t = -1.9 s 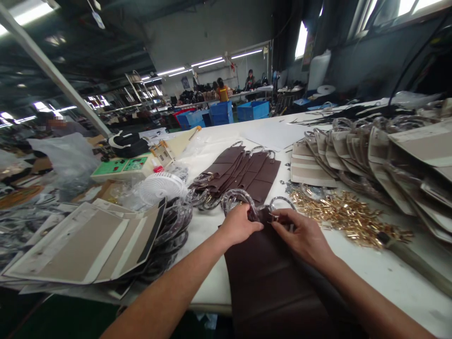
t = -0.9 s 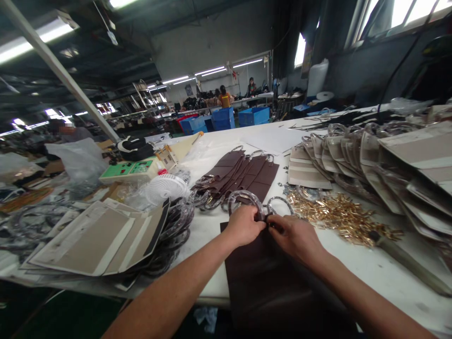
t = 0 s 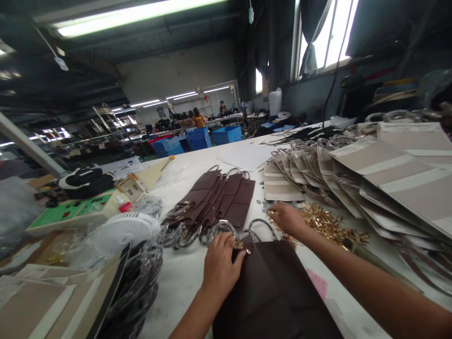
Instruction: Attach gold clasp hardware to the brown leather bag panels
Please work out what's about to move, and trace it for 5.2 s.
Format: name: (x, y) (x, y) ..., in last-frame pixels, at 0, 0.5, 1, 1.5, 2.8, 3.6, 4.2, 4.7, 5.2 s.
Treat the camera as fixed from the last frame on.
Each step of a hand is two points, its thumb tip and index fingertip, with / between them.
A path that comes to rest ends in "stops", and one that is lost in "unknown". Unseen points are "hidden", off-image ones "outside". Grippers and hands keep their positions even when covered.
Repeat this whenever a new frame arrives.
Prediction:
small gold clasp: hidden hidden hidden hidden (264, 325) (273, 333) (268, 333) outside outside
left hand: (241, 250)/(239, 240) (253, 295)/(249, 269) (278, 329)/(276, 317) (281, 338)/(277, 322) (264, 337)/(263, 322) outside/(269, 319) outside/(267, 318) outside/(274, 330) outside/(276, 337)
right hand: (271, 213)/(268, 213) (260, 221)/(262, 229) (231, 256)/(226, 255) (219, 259)/(224, 255) (267, 331)/(259, 324) (274, 323)/(276, 331) outside outside outside

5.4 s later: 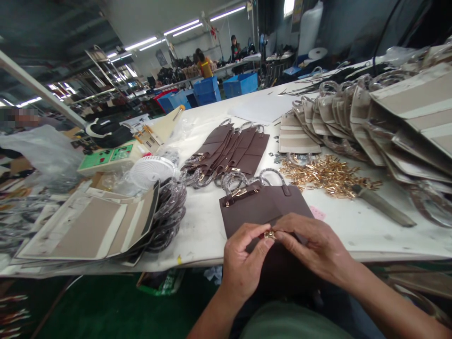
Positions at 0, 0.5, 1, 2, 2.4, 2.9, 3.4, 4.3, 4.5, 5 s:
brown leather bag panel with beige lining: (270, 247) (270, 247) (264, 242) (264, 225) (274, 226) (278, 224) (281, 227) (283, 232) (286, 233) (287, 234)
small gold clasp: (270, 234) (270, 233) (237, 214) (257, 180) (264, 177) (265, 176) (268, 180) (274, 189) hidden hidden
left hand: (270, 240)/(271, 228) (268, 239)/(269, 229) (231, 216)/(218, 203) (222, 185)/(240, 178) (223, 185)/(240, 178) (227, 184)/(243, 177) (233, 186)/(259, 185) (238, 190)/(259, 189) (239, 193)/(258, 188) (242, 195)/(257, 187)
right hand: (278, 236)/(272, 240) (273, 238)/(266, 227) (238, 212)/(237, 213) (262, 181)/(254, 176) (269, 179)/(258, 173) (270, 180)/(261, 174) (271, 182)/(258, 177) (278, 190)/(268, 189) (275, 192)/(269, 192) (272, 193)/(267, 192)

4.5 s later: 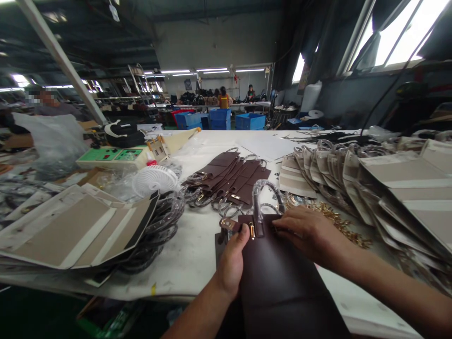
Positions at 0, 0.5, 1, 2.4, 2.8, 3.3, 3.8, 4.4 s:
brown leather bag panel with beige lining: (286, 278) (287, 279) (287, 279) (285, 285) (289, 283) (290, 284) (290, 284) (296, 303)
left hand: (246, 224)/(262, 222) (249, 227)/(262, 222) (249, 226)/(264, 222) (247, 224)/(264, 223) (250, 224)/(265, 222) (252, 228)/(265, 225) (266, 241)/(272, 234) (286, 265)/(292, 245)
right hand: (280, 230)/(272, 229) (276, 231)/(271, 229) (275, 232)/(270, 230) (282, 235)/(273, 231) (283, 233)/(274, 231) (282, 237)/(275, 240) (282, 234)/(277, 209) (299, 245)/(285, 239)

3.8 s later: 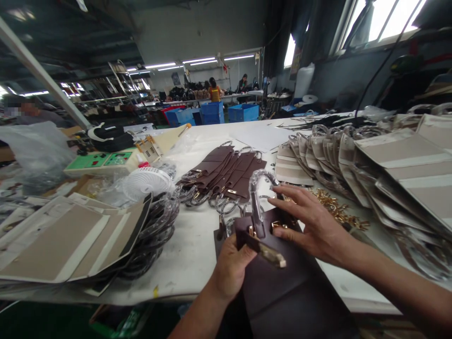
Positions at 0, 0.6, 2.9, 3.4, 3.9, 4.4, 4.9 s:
brown leather bag panel with beige lining: (286, 281) (293, 301) (62, 274) (82, 247) (85, 235) stops
left hand: (259, 239)/(267, 230) (280, 263)/(287, 240) outside (64, 261)/(69, 263) (80, 294)/(73, 304) (259, 251)/(252, 236) (235, 259)/(226, 243)
right hand: (277, 228)/(270, 203) (294, 239)/(280, 234) unknown

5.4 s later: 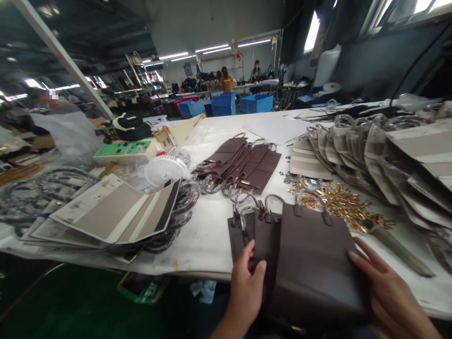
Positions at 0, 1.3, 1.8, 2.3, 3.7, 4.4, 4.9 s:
brown leather bag panel with beige lining: (318, 268) (371, 260) (255, 321) (288, 275) (281, 273) (280, 288) (276, 287)
small gold clasp: hidden hidden hidden hidden (266, 224) (260, 233) (256, 234)
left hand: (262, 262)/(254, 242) (264, 293)/(260, 277) (270, 294)/(269, 258) (275, 216)/(274, 185) (253, 222)/(248, 215) (251, 231)/(251, 231) (246, 229)/(247, 233)

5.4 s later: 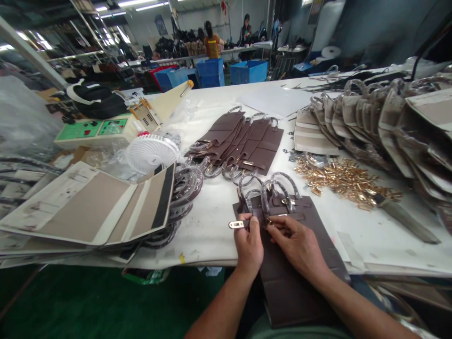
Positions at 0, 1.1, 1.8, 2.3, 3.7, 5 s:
brown leather bag panel with beige lining: (295, 271) (289, 268) (289, 265) (297, 249) (296, 246) (297, 251)
small gold clasp: (270, 220) (262, 222) (257, 219) hidden hidden hidden
left hand: (252, 217)/(255, 219) (249, 219)/(253, 221) (252, 217)/(256, 220) (257, 210)/(242, 202) (290, 213)/(286, 209) (286, 212)/(292, 206)
right hand: (268, 226)/(267, 219) (262, 224)/(260, 222) (258, 219)/(265, 224) (318, 189)/(316, 187) (330, 195)/(332, 200) (323, 205)/(318, 199)

